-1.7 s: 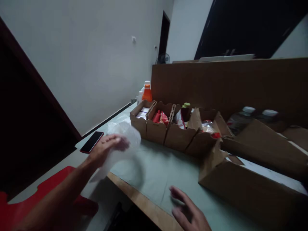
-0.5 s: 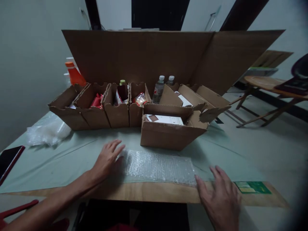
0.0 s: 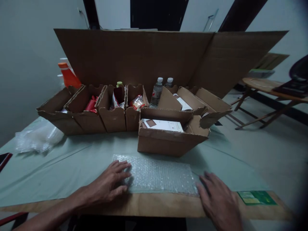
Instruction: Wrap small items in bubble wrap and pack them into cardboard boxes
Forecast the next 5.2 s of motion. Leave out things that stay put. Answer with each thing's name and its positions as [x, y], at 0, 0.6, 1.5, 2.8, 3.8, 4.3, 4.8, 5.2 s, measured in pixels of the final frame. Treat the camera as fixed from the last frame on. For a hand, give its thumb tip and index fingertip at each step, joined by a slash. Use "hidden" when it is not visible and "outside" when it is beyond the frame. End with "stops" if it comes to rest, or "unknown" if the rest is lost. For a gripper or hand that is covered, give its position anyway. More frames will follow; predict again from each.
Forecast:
clear bubble wrap strip: [156, 175] [156, 175] [154, 177] [113, 177] [114, 174] [113, 180] [112, 186] [122, 178]
cardboard box with white carton: [168, 133] [159, 133] [160, 130] stops
left hand: [125, 188]/[134, 172] [142, 158]/[135, 136] [111, 176]/[117, 166] [106, 212]/[113, 187] [109, 189]/[114, 175] [107, 190]/[112, 178] [107, 190]/[112, 177] [106, 185]/[107, 174]
right hand: [195, 182]/[193, 173] [176, 146]/[177, 142] [197, 180]/[192, 172] [136, 207]/[132, 196] [129, 197]/[123, 189] [125, 194]/[121, 186] [123, 192]/[120, 184] [126, 182]/[126, 174]

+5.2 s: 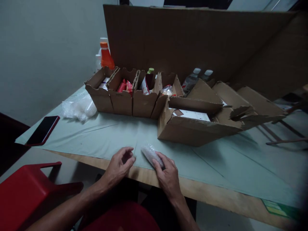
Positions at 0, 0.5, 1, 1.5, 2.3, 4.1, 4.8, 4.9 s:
clear bubble wrap strip: [152, 156] [156, 170] [245, 118] [233, 120] [219, 123] hidden hidden hidden
cardboard box with white carton: [194, 122] [194, 122] [197, 125] [197, 122] [198, 125] [219, 138] [200, 110] [200, 105]
left hand: [137, 158]/[137, 150] [154, 171]/[151, 168] [160, 128]/[157, 124] [161, 131]/[161, 127] [177, 134]/[170, 117] [187, 150]/[185, 132] [186, 149]/[181, 132] [185, 148]/[180, 131]
right hand: [153, 161]/[152, 155] [163, 176]/[159, 172] [260, 115]/[258, 115] [215, 120]/[213, 123] [211, 138]/[210, 135] unknown

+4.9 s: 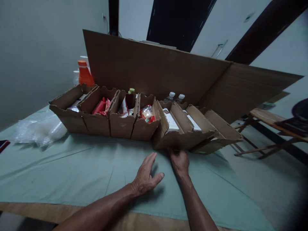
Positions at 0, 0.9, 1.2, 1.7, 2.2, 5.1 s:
cardboard box with white carton: [173, 126] [169, 120] stops
cardboard box with cracker packet: [146, 118] [146, 118] [146, 117] [145, 121] [147, 142] [167, 148]
left hand: [162, 174]/[157, 154] [156, 168]/[157, 156] [154, 166]/[156, 157] [128, 177]/[126, 160] [104, 183]/[108, 172] [36, 136]/[37, 136]
right hand: [169, 148]/[171, 147] [162, 150]/[162, 143] [151, 131]/[152, 120] [150, 135]/[150, 131] [153, 160]/[146, 159] unknown

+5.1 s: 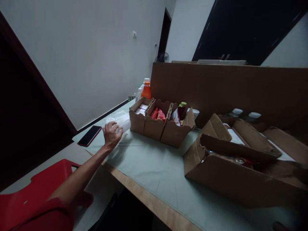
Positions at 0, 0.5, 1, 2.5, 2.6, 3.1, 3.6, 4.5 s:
clear bubble wrap strip: [116, 125] [153, 194] outside [165, 199] [173, 201] [188, 202] [179, 197] [182, 200]
left hand: [122, 129]/[122, 129] [151, 180]/[146, 182] [160, 215]/[163, 198] [155, 188]/[159, 186] [152, 184]/[157, 181] [155, 168]/[160, 162] [140, 178]/[145, 169] [155, 148]/[159, 145]

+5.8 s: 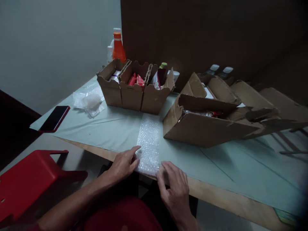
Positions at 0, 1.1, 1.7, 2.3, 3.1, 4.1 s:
clear bubble wrap strip: [149, 145] [149, 143] [148, 151] [147, 154] [152, 156] hidden
left hand: [137, 159]/[141, 146] [137, 164]/[143, 156] [137, 163]/[142, 153] [137, 159]/[142, 148] [154, 164]/[157, 156] [186, 136]/[193, 134]
right hand: [159, 172]/[159, 162] [153, 164]/[148, 160] [153, 165]/[150, 159] [155, 165]/[153, 159] [159, 165]/[160, 157] unknown

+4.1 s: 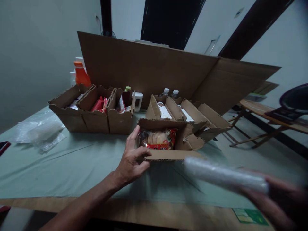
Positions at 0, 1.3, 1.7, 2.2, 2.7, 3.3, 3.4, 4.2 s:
cardboard box with cracker packet: [166, 141] [163, 142] [123, 139] [136, 156] [162, 150] [158, 141] [158, 140] [147, 118]
left hand: [146, 157]/[151, 155] [145, 156]/[135, 137] [103, 151]/[98, 138] [108, 163]/[106, 144] [133, 159]/[126, 143] [137, 168]/[139, 146] [137, 169]/[139, 146] [127, 150]/[128, 142]

